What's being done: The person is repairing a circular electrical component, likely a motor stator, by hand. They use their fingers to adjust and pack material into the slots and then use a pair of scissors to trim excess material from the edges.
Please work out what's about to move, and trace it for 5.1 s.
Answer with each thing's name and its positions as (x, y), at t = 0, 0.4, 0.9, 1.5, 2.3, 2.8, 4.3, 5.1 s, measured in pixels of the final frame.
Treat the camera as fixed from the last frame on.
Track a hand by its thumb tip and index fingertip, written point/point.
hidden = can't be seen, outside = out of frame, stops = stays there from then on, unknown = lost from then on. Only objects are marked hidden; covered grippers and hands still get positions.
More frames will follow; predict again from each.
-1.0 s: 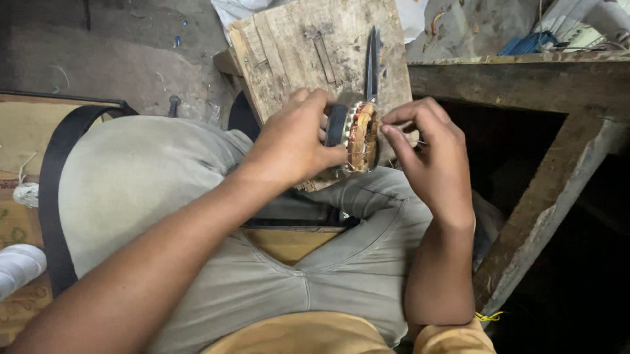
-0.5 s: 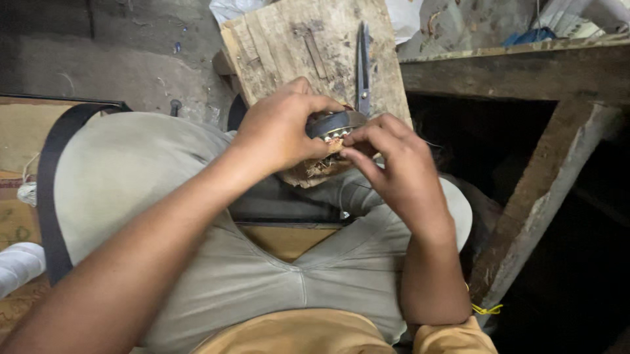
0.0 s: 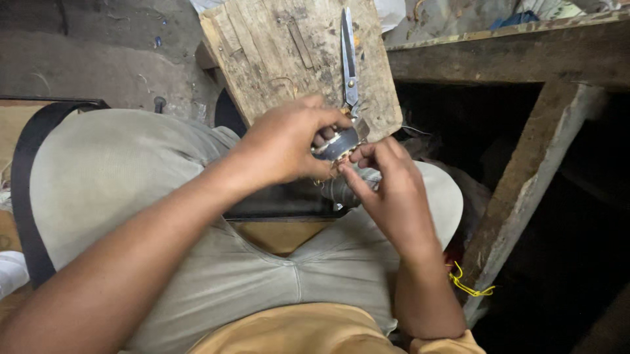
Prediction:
round motor stator with copper windings: (337, 152) (351, 164) (348, 165) (346, 166) (326, 132) (301, 119) (291, 115) (307, 98)
large metal scissors: (350, 84) (350, 84) (350, 84) (350, 84) (350, 84) (356, 85) (329, 179) (312, 189)
left hand: (330, 171)/(344, 127) (342, 185)/(358, 142) (344, 185)/(358, 145) (340, 187)/(357, 142) (313, 125)/(326, 89) (274, 109)/(309, 76) (303, 153)/(307, 86) (308, 146)/(314, 52)
right hand: (344, 169)/(357, 156) (346, 183)/(360, 177) (348, 183)/(362, 175) (343, 185)/(358, 176) (379, 113)/(392, 115) (349, 92)/(363, 82) (338, 150)/(330, 151) (315, 159)/(303, 164)

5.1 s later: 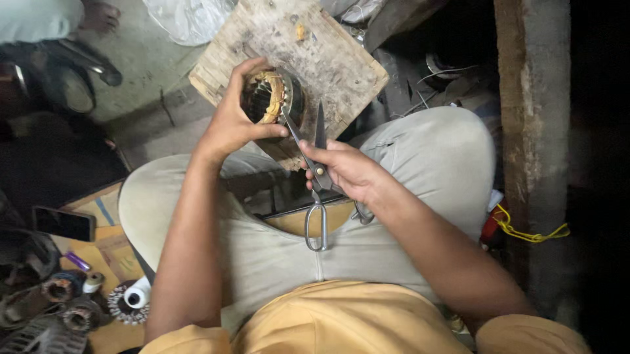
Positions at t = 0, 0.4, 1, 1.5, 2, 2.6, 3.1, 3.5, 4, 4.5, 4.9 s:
round motor stator with copper windings: (270, 97) (274, 102) (275, 105) (276, 106) (276, 105) (278, 107) (275, 105) (280, 114) (272, 111) (257, 105) (261, 128)
large metal scissors: (320, 172) (318, 174) (321, 174) (322, 178) (322, 179) (319, 179) (308, 176) (314, 160) (363, 129) (360, 116) (321, 72)
left hand: (288, 135)/(261, 59) (289, 140)/(276, 70) (292, 145)/(280, 76) (293, 145)/(278, 76) (294, 145)/(278, 74) (295, 145)/(281, 79) (296, 142)/(280, 76) (294, 155)/(285, 79) (283, 146)/(274, 78) (290, 124)/(285, 105) (277, 100)/(261, 83)
right hand: (305, 145)/(305, 152) (308, 144)/(307, 151) (315, 142)/(312, 148) (316, 147)/(312, 152) (315, 148)/(312, 154) (314, 148)/(310, 150) (307, 146)/(306, 146) (316, 130)/(317, 134) (382, 93)/(380, 102) (349, 82)/(350, 78) (301, 54)/(307, 26)

